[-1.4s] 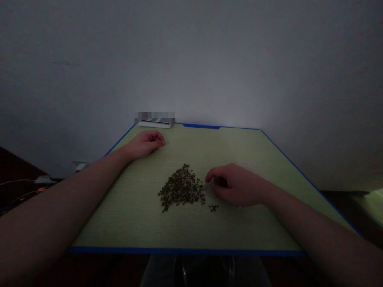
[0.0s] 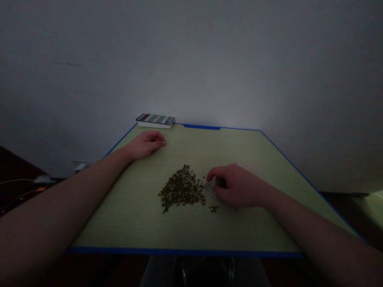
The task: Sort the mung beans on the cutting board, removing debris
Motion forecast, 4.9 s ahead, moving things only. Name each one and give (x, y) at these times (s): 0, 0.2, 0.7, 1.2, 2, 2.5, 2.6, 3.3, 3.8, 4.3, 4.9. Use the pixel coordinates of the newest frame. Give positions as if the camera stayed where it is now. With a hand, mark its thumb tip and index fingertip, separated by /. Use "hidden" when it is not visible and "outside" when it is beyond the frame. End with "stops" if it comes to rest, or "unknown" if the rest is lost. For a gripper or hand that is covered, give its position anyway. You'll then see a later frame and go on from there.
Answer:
clear plastic set square: (215, 191) (221, 187) (221, 185) (220, 182) (220, 184) (215, 185) (216, 182) (226, 175) (245, 171) (210, 172) (216, 180)
left hand: (165, 145)/(164, 145) (165, 145)/(164, 145) (165, 145)/(163, 145) (165, 145)/(163, 146) (165, 145)/(163, 146) (166, 145)/(163, 145) (166, 145)/(163, 145) (166, 145)/(163, 146) (166, 144)/(163, 145) (165, 143)/(161, 143) (164, 136)/(158, 139)
right hand: (220, 189)/(209, 185) (224, 184)/(214, 181) (226, 183)/(216, 180) (225, 180)/(216, 177) (226, 184)/(216, 181) (219, 182)/(209, 179) (220, 181)/(211, 178) (225, 170)/(220, 166) (240, 165)/(235, 162) (211, 168)/(199, 166) (218, 177)/(207, 176)

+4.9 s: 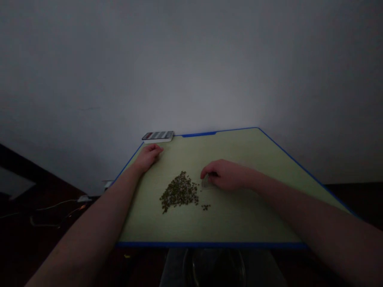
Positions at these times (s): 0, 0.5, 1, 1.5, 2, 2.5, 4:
clear plastic set square: (209, 181) (206, 180) (208, 187) (207, 181) (213, 175) (221, 171) (206, 184)
left hand: (163, 149)/(159, 152) (165, 150)/(162, 152) (167, 152)/(163, 154) stops
right hand: (210, 178)/(201, 179) (207, 176)/(197, 176) (209, 184)/(200, 184) (208, 176)/(200, 176) (213, 170)/(207, 169) (217, 166)/(216, 164) (207, 180)/(199, 180)

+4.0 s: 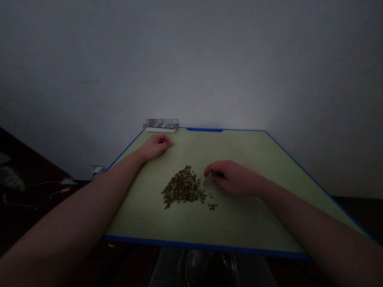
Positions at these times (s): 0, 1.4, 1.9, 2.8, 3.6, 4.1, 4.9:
clear plastic set square: (213, 183) (225, 183) (229, 178) (216, 174) (210, 176) (210, 177) (216, 180)
right hand: (215, 178)/(206, 177) (227, 177)/(221, 176) (227, 172)/(226, 172) (220, 169)/(209, 166) (214, 170)/(203, 167) (214, 171)/(203, 167) (219, 175)/(207, 173)

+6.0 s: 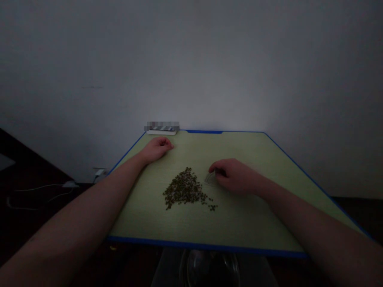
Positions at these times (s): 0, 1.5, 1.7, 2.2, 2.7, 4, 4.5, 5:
clear plastic set square: (215, 180) (218, 179) (215, 182) (239, 170) (217, 191) (217, 198) (216, 200) (213, 201)
right hand: (220, 176)/(209, 174) (221, 177)/(215, 175) (219, 179)/(211, 175) (240, 166)/(230, 163) (219, 187)/(206, 186) (220, 194)/(206, 195) (220, 196)/(206, 197) (217, 195)/(200, 197)

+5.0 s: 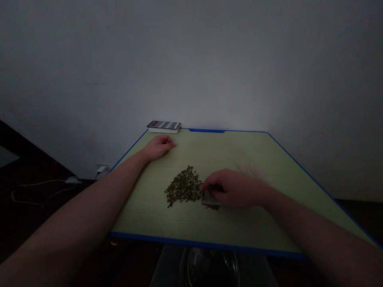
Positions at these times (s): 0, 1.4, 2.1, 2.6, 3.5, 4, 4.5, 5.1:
clear plastic set square: (214, 199) (210, 208) (211, 234) (224, 200) (221, 208) (233, 204) (221, 204) (224, 205)
small cluster of mung beans: (212, 207) (199, 226) hidden hidden hidden hidden hidden hidden
right hand: (218, 194)/(201, 195) (215, 207)/(198, 206) (215, 232)/(197, 237) (226, 193)/(214, 192) (223, 200)/(211, 198) (233, 195)/(220, 194) (223, 197)/(211, 196) (224, 196)/(213, 194)

